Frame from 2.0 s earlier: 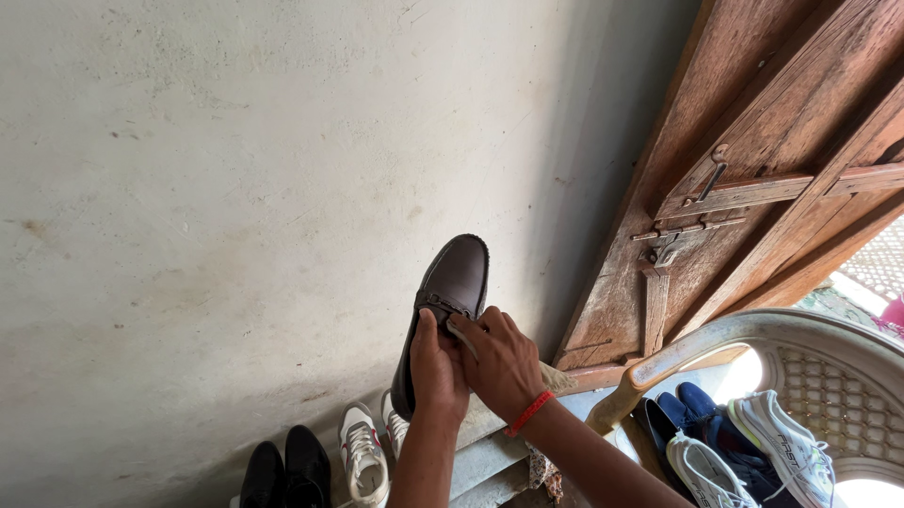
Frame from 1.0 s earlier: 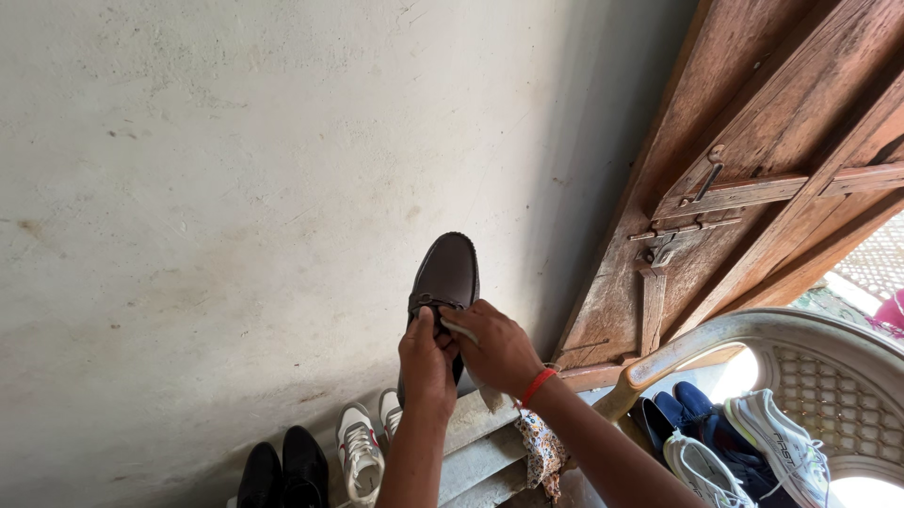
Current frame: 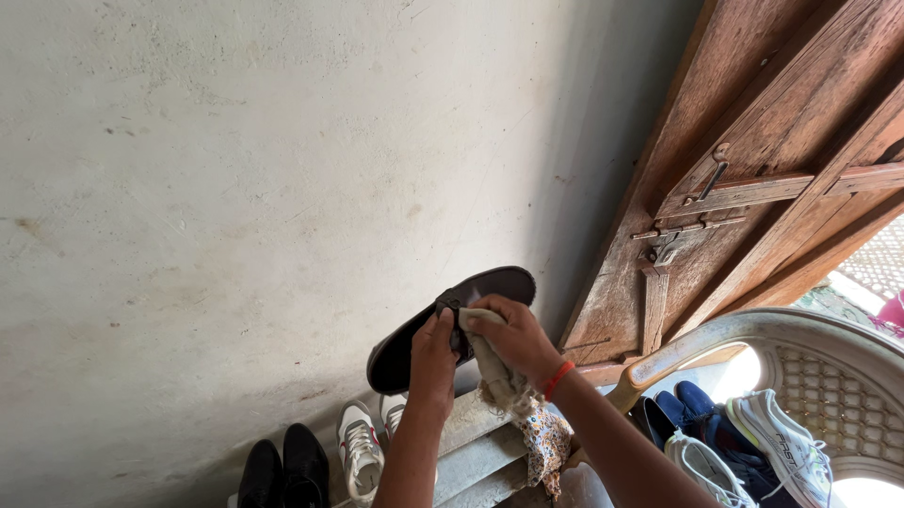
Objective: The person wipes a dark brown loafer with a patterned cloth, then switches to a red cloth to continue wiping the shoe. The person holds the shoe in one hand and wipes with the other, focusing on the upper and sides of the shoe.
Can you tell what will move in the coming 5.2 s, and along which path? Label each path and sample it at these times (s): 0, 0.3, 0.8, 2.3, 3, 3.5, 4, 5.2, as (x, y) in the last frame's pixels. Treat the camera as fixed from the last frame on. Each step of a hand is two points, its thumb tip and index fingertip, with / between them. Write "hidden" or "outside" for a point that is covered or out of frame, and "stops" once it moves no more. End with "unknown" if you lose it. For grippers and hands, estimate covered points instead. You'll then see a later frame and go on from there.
dark brown loafer: (452, 322) (458, 339) (456, 338) (465, 314) (478, 313) (498, 314) (512, 300) (517, 300)
beige cloth: (496, 364) (517, 372) (513, 372) (468, 339) (464, 369) (470, 370) (492, 343) (501, 310)
left hand: (445, 313)/(465, 319) (455, 321)/(457, 327) (448, 333)/(435, 334) (463, 314)/(447, 287) (455, 317)/(447, 297) (463, 311)/(467, 301) (509, 314)/(485, 301) (499, 320)/(497, 297)
right hand: (470, 322)/(469, 320) (487, 320)/(487, 337) (486, 321)/(482, 337) (490, 306)/(484, 299) (507, 308)/(500, 290) (531, 299)/(486, 286) (545, 278)/(510, 277) (549, 275)/(514, 273)

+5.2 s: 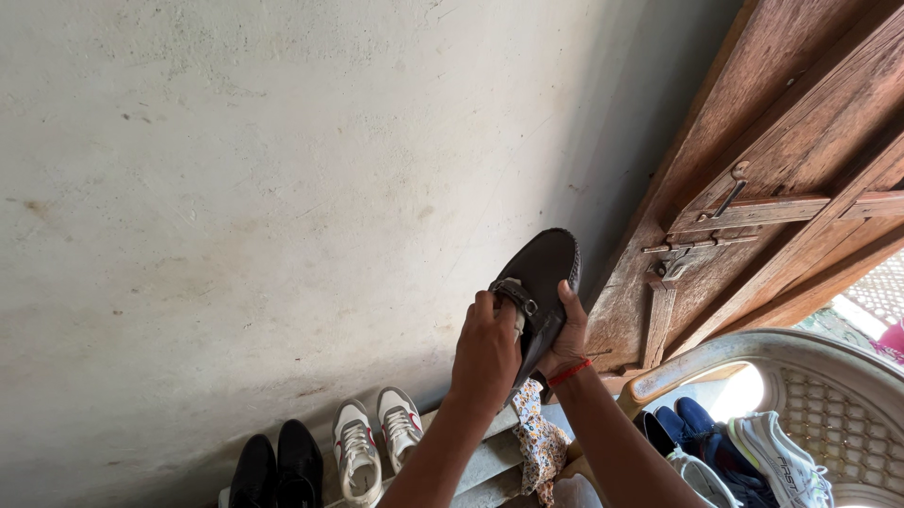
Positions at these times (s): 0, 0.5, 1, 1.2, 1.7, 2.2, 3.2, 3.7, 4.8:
dark brown loafer: (528, 308) (538, 303) (539, 306) (541, 299) (543, 299) (542, 314) (523, 347) (525, 333) (523, 338)
beige cloth: (513, 317) (515, 325) (518, 333) (514, 344) (526, 313) (530, 314) (516, 340) (521, 313) (511, 279)
left hand: (511, 327)/(509, 304) (519, 317)/(518, 289) (538, 320)/(527, 302) (531, 319)/(529, 303) (542, 314)/(533, 292) (539, 333)/(528, 309) (519, 267)/(511, 269) (508, 236)/(498, 240) (511, 245)/(492, 247)
right hand: (563, 285)/(525, 280) (579, 276)/(539, 272) (583, 280)/(537, 268) (588, 275)/(545, 268) (586, 274)/(539, 266) (581, 285)/(535, 284) (561, 291)/(512, 296) (565, 281)/(518, 281) (546, 295)/(512, 299)

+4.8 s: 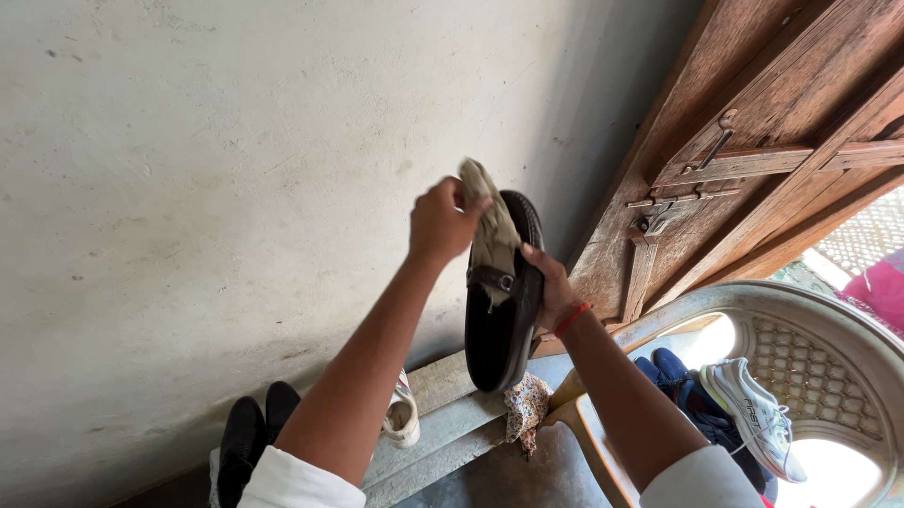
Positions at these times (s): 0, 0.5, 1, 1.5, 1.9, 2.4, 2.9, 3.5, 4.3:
dark brown loafer: (504, 292) (512, 297) (510, 308) (515, 303) (520, 281) (527, 262) (536, 260) (531, 260) (528, 261)
beige cloth: (490, 233) (415, 181) (494, 221) (482, 247) (450, 288) (483, 321) (483, 323) (502, 313) (494, 330)
left hand: (490, 197)/(470, 200) (399, 148)/(390, 146) (492, 238)/(506, 205) (467, 244)/(492, 245) (465, 262)/(466, 245) (479, 258)/(487, 274) (486, 267)/(497, 271) (509, 288)/(503, 278) (505, 299)/(495, 280)
right hand: (526, 247)/(492, 253) (551, 250)/(499, 252) (551, 234)/(486, 246) (557, 233)/(499, 241) (577, 226)/(517, 234) (577, 227)/(519, 227) (592, 230)/(536, 219) (586, 223)/(521, 213) (585, 213)/(514, 209)

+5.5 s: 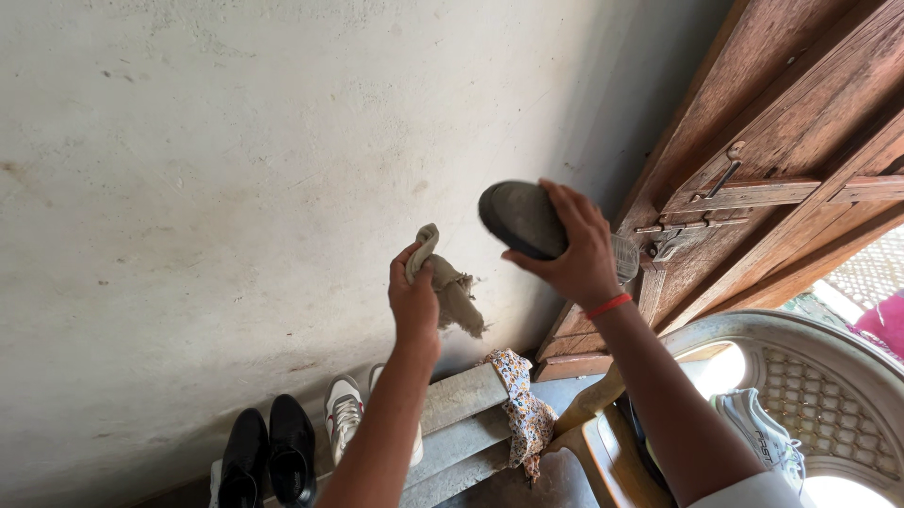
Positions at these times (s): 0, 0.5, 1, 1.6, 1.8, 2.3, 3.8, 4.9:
dark brown loafer: (548, 233) (507, 266) (545, 293) (532, 338) (540, 322) (547, 301) (574, 325) (673, 372)
beige cloth: (446, 286) (480, 298) (457, 321) (503, 263) (515, 270) (548, 239) (694, 321) outside
left hand: (429, 260)/(423, 242) (468, 266)/(473, 251) (443, 293)/(445, 281) (511, 301)/(489, 269) (505, 340)/(485, 301) (522, 379)/(517, 371) (579, 410)/(560, 356) (689, 472)/(656, 399)
right hand: (503, 259)/(539, 181) (491, 297)/(509, 218) (607, 244)/(536, 240) (577, 273)/(527, 274) (592, 268)/(538, 266) (602, 251)/(549, 257) (611, 345)/(585, 343) (736, 435)/(734, 414)

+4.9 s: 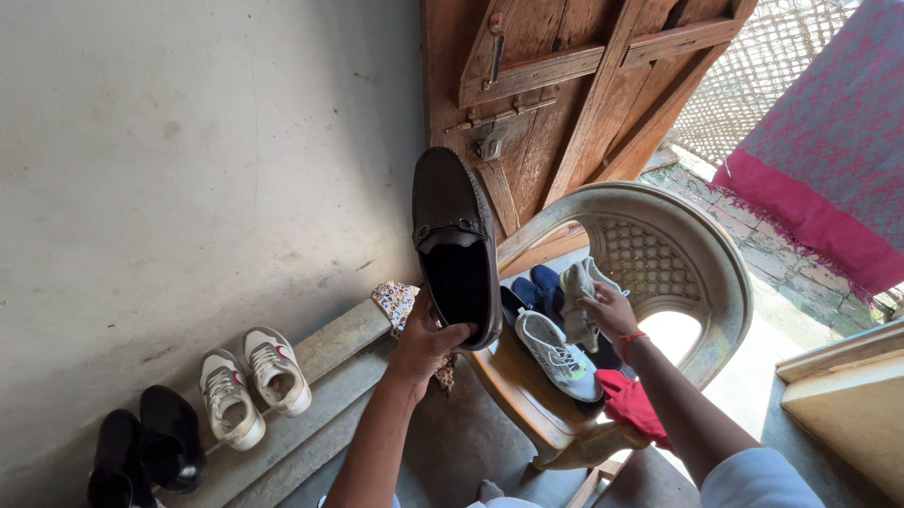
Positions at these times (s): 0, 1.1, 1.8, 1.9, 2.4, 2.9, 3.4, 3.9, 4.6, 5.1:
dark brown loafer: (455, 247) (494, 256) (489, 252) (488, 255) (486, 255) (489, 255) (484, 260) (466, 269) (432, 259) (398, 248)
beige cloth: (578, 303) (762, 360) (758, 335) (759, 334) (715, 325) (715, 325) (715, 325) hidden hidden hidden
red cloth: (631, 405) (631, 405) (631, 405) (631, 405) (655, 400) (642, 400) (637, 424) (587, 369) (400, 164) (351, 147)
left hand: (473, 330)/(455, 278) (511, 338)/(488, 289) (511, 331)/(483, 290) (511, 330)/(480, 288) (508, 330)/(479, 289) (507, 333)/(485, 291) (499, 338)/(478, 293) (483, 345)/(468, 300) (430, 333)/(406, 262) (384, 324)/(378, 254)
right hand: (579, 300)/(580, 283) (673, 374)/(682, 362) (649, 390)/(657, 351) (646, 387)/(659, 350) (630, 413)/(651, 371) (636, 417)/(639, 393) (631, 423)/(645, 413) (605, 352)/(591, 346) (441, 223)/(421, 178) (417, 197)/(381, 164)

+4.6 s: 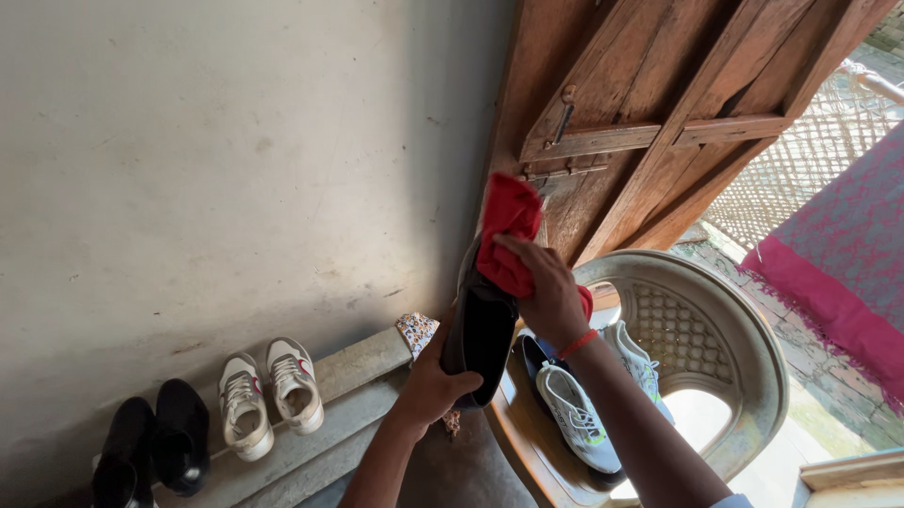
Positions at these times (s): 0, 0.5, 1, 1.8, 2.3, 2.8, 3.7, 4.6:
dark brown loafer: (486, 310) (458, 296) (439, 285) (398, 286) (381, 290) (399, 298) (390, 307) (369, 251)
red cloth: (514, 240) (474, 218) (441, 210) (425, 224) (422, 271) (435, 254) (353, 251) (321, 274)
left hand: (476, 384)/(458, 308) (436, 369)/(435, 297) (414, 359)/(419, 288) (372, 356)/(372, 278) (375, 367)/(366, 283) (374, 313)/(390, 316) (368, 299)/(370, 288) (353, 299)/(352, 288)
right hand: (505, 280)/(498, 237) (486, 252)/(462, 218) (470, 243)/(441, 216) (444, 232)/(441, 196) (426, 234)/(435, 233) (426, 229)/(445, 214) (381, 295)/(372, 261) (373, 316)/(367, 285)

